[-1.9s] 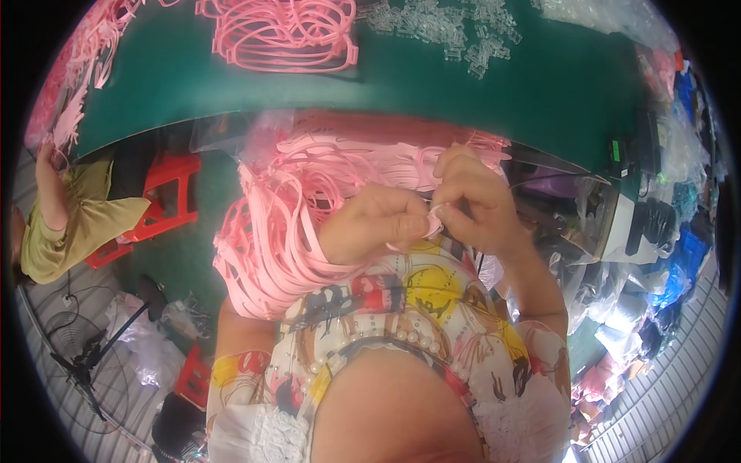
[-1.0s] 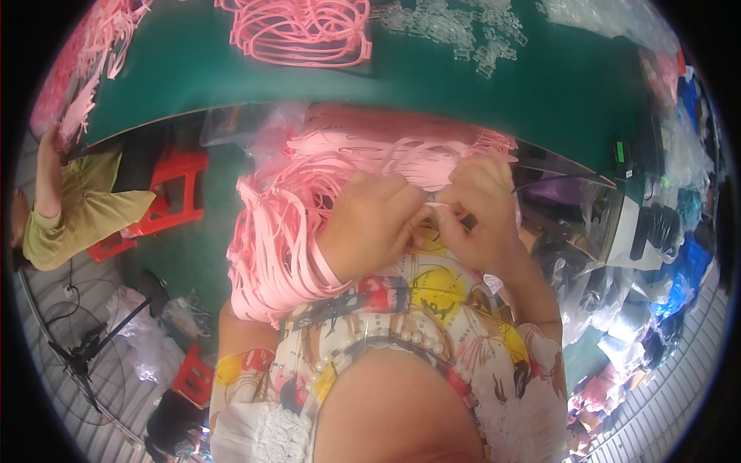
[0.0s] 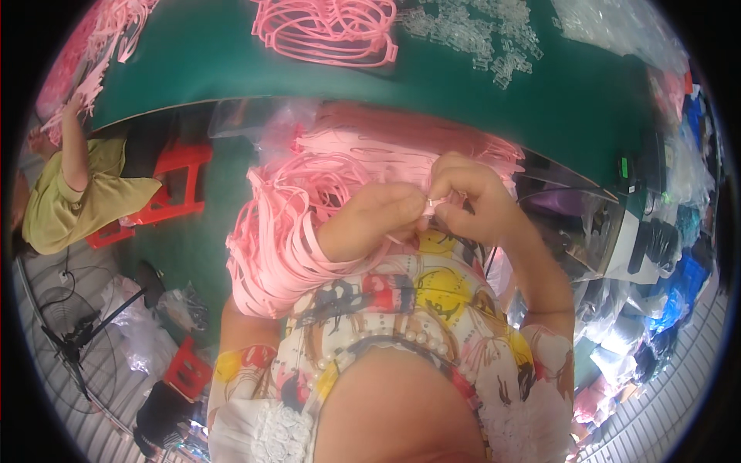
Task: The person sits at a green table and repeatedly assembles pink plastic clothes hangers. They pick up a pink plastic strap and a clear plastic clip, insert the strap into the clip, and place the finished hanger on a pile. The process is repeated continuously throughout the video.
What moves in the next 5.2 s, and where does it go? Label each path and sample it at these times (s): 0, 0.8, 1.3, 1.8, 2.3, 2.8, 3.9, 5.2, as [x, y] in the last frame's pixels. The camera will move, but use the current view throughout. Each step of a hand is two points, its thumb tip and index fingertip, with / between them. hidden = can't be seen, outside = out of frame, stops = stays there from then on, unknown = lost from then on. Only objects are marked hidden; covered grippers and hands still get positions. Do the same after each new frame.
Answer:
pink plastic goggle-shaped frame: hidden [321, 108] [256, 174] hidden hidden hidden hidden hidden
pink plastic strap: [431, 208] [345, 167] [274, 188] hidden hidden hidden hidden hidden
pink plastic goggle-shaped frame: hidden hidden hidden [281, 63] [323, 37] [275, 134] [423, 226] [356, 233]
clear plastic clip: [431, 205] [325, 143] hidden hidden hidden hidden hidden hidden
bunch of pink frames with straps: [281, 241] [243, 280] [247, 264] [249, 263] [243, 280] [248, 280] [283, 253] [252, 268]
left hand: [416, 198]/[423, 222] [328, 180]/[350, 138] [305, 156]/[309, 126] [342, 215]/[355, 196] [330, 204]/[344, 188] [352, 182]/[355, 161] [411, 226]/[417, 216] [362, 207]/[377, 201]
right hand: [438, 209]/[438, 206] [367, 212]/[356, 166] [268, 203]/[257, 201] [251, 210]/[236, 202] [416, 59]/[397, 50] [401, 158]/[392, 145] [486, 192]/[491, 187] [419, 196]/[407, 195]

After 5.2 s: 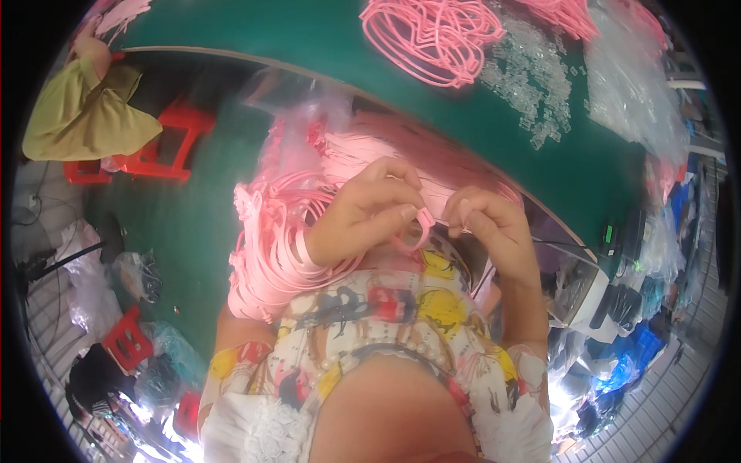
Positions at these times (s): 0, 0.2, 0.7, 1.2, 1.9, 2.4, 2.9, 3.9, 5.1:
pink plastic goggle-shaped frame: [415, 234] [402, 232] [405, 236] [418, 242] [418, 227] [379, 239] [398, 238] hidden hidden
pink plastic strap: [443, 222] [428, 215] [429, 219] [433, 226] [432, 211] [411, 207] [430, 208] [450, 201] [428, 221]
bunch of pink frames with straps: [276, 245] [268, 249] [272, 249] [281, 250] [280, 247] [273, 249] [286, 235] [289, 231] [283, 247]
left hand: [410, 213]/[423, 212] [397, 211]/[408, 211] [400, 214]/[411, 219] [407, 217]/[417, 221] [418, 203]/[422, 198] [384, 203]/[385, 219] [405, 218]/[402, 227] [415, 224]/[416, 228] [416, 221]/[413, 225]
right hand: [462, 217]/[450, 213] [435, 213]/[427, 220] [436, 212]/[426, 220] [436, 220]/[427, 228] [440, 216]/[443, 210] [437, 199]/[432, 199] [459, 197]/[448, 191] [487, 167]/[489, 158] [434, 207]/[434, 200]

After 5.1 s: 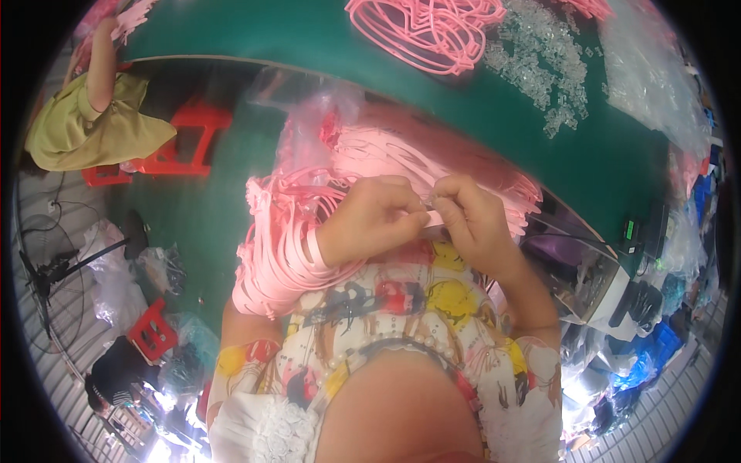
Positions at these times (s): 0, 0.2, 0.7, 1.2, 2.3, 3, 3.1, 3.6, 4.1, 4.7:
pink plastic goggle-shaped frame: hidden hidden hidden hidden hidden hidden hidden hidden [489, 167] [519, 164]
pink plastic strap: [432, 218] [429, 216] [431, 218] [429, 207] [418, 198] [425, 203] [424, 202] [427, 197] [464, 209] [421, 164]
clear plastic clip: [430, 203] [427, 206] [429, 209] [430, 204] [418, 196] [417, 205] [414, 205] hidden hidden hidden
bunch of pink frames with straps: [285, 245] [282, 244] [278, 244] [280, 249] [280, 254] [274, 257] [272, 258] [276, 258] [290, 245] [282, 243]
left hand: [420, 218]/[417, 221] [414, 214]/[413, 219] [416, 212]/[422, 210] [419, 217]/[432, 193] [408, 201]/[413, 189] [406, 210]/[408, 214] [401, 208]/[406, 217] [410, 204]/[418, 207] [383, 162]/[413, 172] [346, 134]/[374, 128]
right hand: [438, 203]/[438, 196] [439, 212]/[435, 198] [438, 209]/[435, 204] [443, 204]/[441, 211] [431, 203]/[434, 194] [424, 202]/[423, 214] [425, 207]/[424, 210] [420, 212]/[417, 196] [594, 226]/[573, 214] [576, 226]/[570, 223]

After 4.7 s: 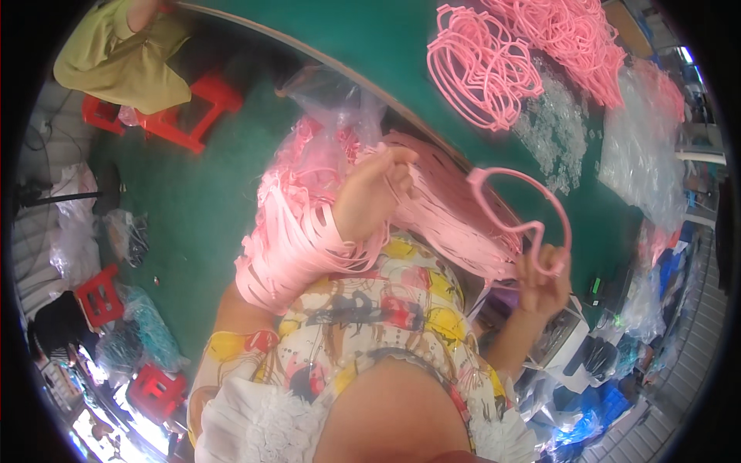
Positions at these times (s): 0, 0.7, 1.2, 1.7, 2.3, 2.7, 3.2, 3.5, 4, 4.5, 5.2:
pink plastic goggle-shaped frame: [521, 214] [476, 219] [458, 224] [456, 234] [501, 251] [503, 260] [509, 251] [514, 241] [517, 245] [519, 246] [532, 243]
pink plastic strap: [446, 197] [451, 213] [440, 216] [453, 223] [468, 236] [472, 250] [489, 254] [485, 256] [481, 257] [482, 258] [488, 262]
bunch of pink frames with straps: [295, 237] [306, 246] [306, 248] [308, 246] [300, 236] [320, 230] [355, 214] [370, 201] [392, 201] [389, 204] [385, 209]
left hand: [387, 153]/[411, 155] [446, 212]/[452, 203] [439, 222]/[456, 204] [449, 214]/[449, 207] [446, 228]/[439, 243] [457, 251]/[446, 255] [495, 222]/[472, 234] [503, 200]/[500, 193] [519, 196]/[532, 190] [504, 216]/[519, 206] [502, 248]/[510, 244]
right hand: [559, 270]/[554, 268] [452, 248]/[490, 194] [441, 255]/[467, 200] [436, 237]/[459, 193] [482, 258]/[485, 235] [483, 263]/[482, 258] [500, 270]/[501, 270] [494, 270]/[497, 272] [491, 271]/[494, 272] [493, 274]/[495, 276] [502, 274]/[504, 276]

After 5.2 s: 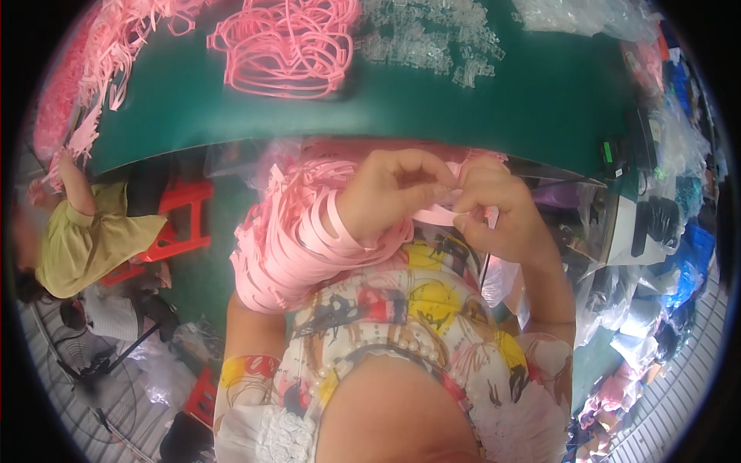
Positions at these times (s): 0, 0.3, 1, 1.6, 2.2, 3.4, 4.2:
pink plastic goggle-shaped frame: [477, 164] [477, 165] [471, 167] [415, 180] [421, 180] hidden hidden
pink plastic strap: [437, 216] [435, 223] [441, 226] [432, 236] [428, 220] [279, 237] hidden
clear plastic clip: [455, 193] [453, 209] [447, 219] [433, 222] [422, 220] hidden hidden
bunch of pink frames with straps: [296, 237] [292, 242] [293, 251] [284, 259] [283, 268] [266, 333] [299, 299]
left hand: [444, 192]/[452, 181] [436, 207]/[446, 202] [429, 225]/[440, 208] [423, 234]/[425, 243] [410, 221]/[416, 225] [282, 259]/[277, 249] [283, 201]/[286, 199]
right hand: [460, 220]/[464, 220] [461, 217]/[464, 217] [456, 217]/[455, 222] [438, 223]/[439, 221] [431, 227]/[436, 218] [299, 235]/[287, 234] [283, 192]/[278, 189]

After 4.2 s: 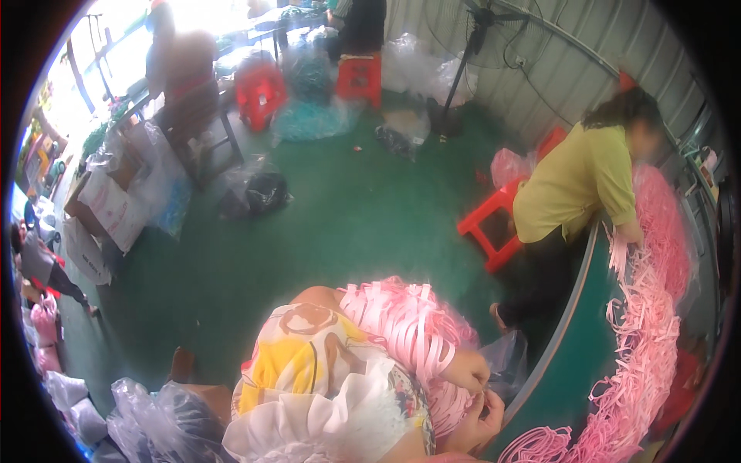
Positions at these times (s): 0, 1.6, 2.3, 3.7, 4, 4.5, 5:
pink plastic goggle-shaped frame: hidden hidden [488, 313] [443, 302] [454, 309] hidden hidden
bunch of pink frames with straps: [408, 330] [395, 330] [399, 333] [396, 318] [407, 324] [420, 325] [421, 326]
left hand: [476, 393]/[473, 390] [468, 402]/[460, 399] [498, 335]/[518, 325] [428, 391]/[432, 398] [430, 387]/[433, 394] [431, 398]/[434, 404] [430, 401]/[435, 411]
right hand: [480, 396]/[484, 394] [478, 403]/[485, 395] [479, 379]/[487, 361] [409, 454]/[413, 453] outside [445, 449]/[445, 452] [424, 454]/[426, 459]

